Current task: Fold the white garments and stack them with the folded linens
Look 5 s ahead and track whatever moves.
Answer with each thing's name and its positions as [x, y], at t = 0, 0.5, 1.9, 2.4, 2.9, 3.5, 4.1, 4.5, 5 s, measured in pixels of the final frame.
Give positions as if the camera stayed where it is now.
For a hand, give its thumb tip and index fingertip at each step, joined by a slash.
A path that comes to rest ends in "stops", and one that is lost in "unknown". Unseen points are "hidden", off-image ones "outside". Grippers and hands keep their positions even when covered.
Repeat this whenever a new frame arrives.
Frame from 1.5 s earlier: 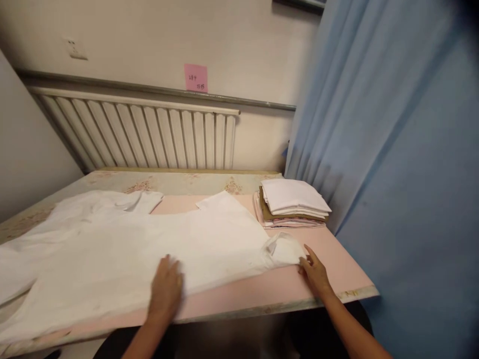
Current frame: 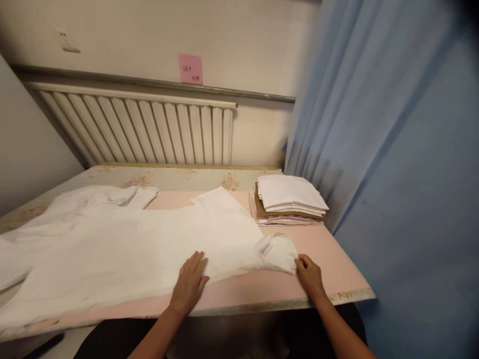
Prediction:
white short-sleeved garment: [153, 249] [156, 253] [155, 252] [158, 251] [158, 253] [161, 252] [168, 252] [166, 250] [159, 251]
left hand: [204, 274]/[207, 260] [196, 280]/[201, 279] [193, 274]/[197, 277] [197, 271]/[200, 269] [210, 265]/[210, 250] [209, 266]/[210, 251] [209, 268]/[209, 252] [208, 269]/[208, 253] [189, 271]/[188, 255]
right hand: [297, 259]/[296, 262] [296, 260]/[295, 262] [297, 260]/[296, 261] [297, 260]/[295, 261] [297, 260]/[295, 261] [296, 260]/[295, 261] [297, 256]/[294, 252] [220, 280]/[214, 265] [240, 276]/[236, 259]

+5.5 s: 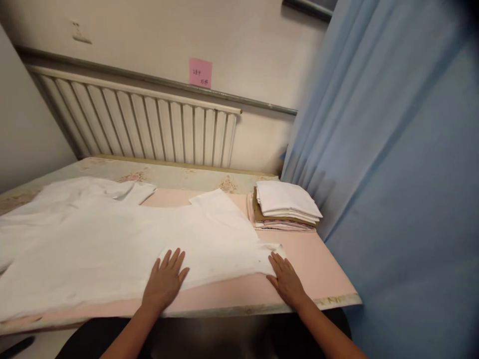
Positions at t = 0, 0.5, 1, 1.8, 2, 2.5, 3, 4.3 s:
white short-sleeved garment: [148, 249] [147, 250] [159, 249] [168, 250] [169, 250] [167, 252] stops
left hand: [185, 269]/[184, 253] [185, 269]/[184, 253] [189, 270]/[188, 254] [197, 276]/[195, 258] [171, 278]/[172, 259] [102, 284]/[107, 266] outside outside
right hand: [270, 274]/[269, 257] [266, 278]/[255, 263] [263, 270]/[251, 262] [212, 277]/[209, 263] [204, 282]/[200, 268] stops

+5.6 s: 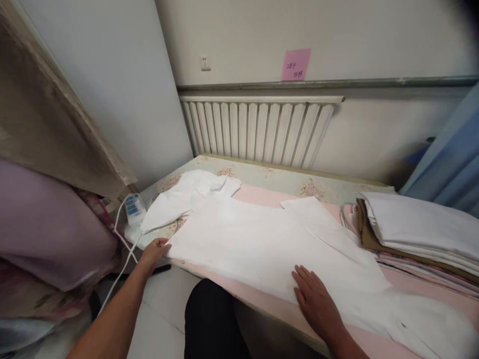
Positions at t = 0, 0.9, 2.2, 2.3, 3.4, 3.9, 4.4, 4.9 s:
left hand: [171, 244]/[168, 243] [256, 264]/[255, 249] [283, 253]/[280, 238] [275, 246]/[272, 232] [271, 243]/[267, 230] stops
right hand: [296, 289]/[292, 273] [302, 286]/[292, 270] [331, 262]/[330, 247] [333, 261]/[333, 247] stops

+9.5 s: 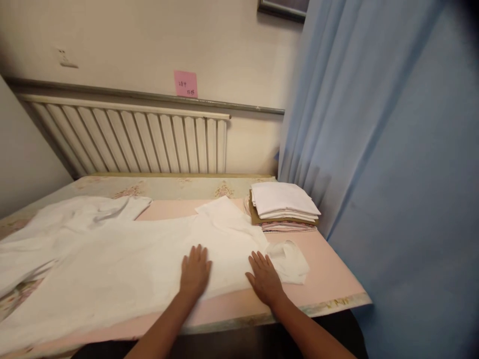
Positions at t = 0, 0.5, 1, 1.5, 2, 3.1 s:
white short-sleeved garment: [159, 266] [164, 266] [166, 266] [167, 265] [169, 265] [162, 267]
left hand: [207, 262]/[205, 250] [226, 282]/[224, 263] [200, 284]/[200, 266] [182, 287]/[182, 269] [174, 288]/[175, 270] [116, 297]/[114, 280]

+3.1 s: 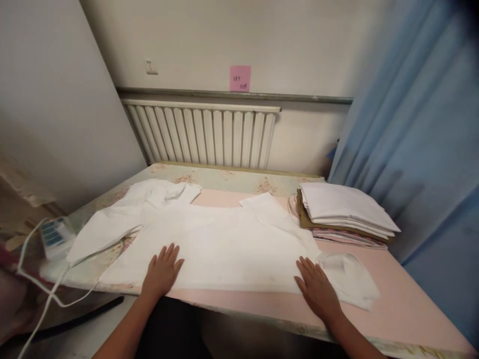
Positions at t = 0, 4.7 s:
white short-sleeved garment: [217, 245] [203, 236]
left hand: [183, 260]/[181, 246] [219, 237]/[215, 226]
right hand: [297, 278]/[298, 262] [175, 197]/[172, 194]

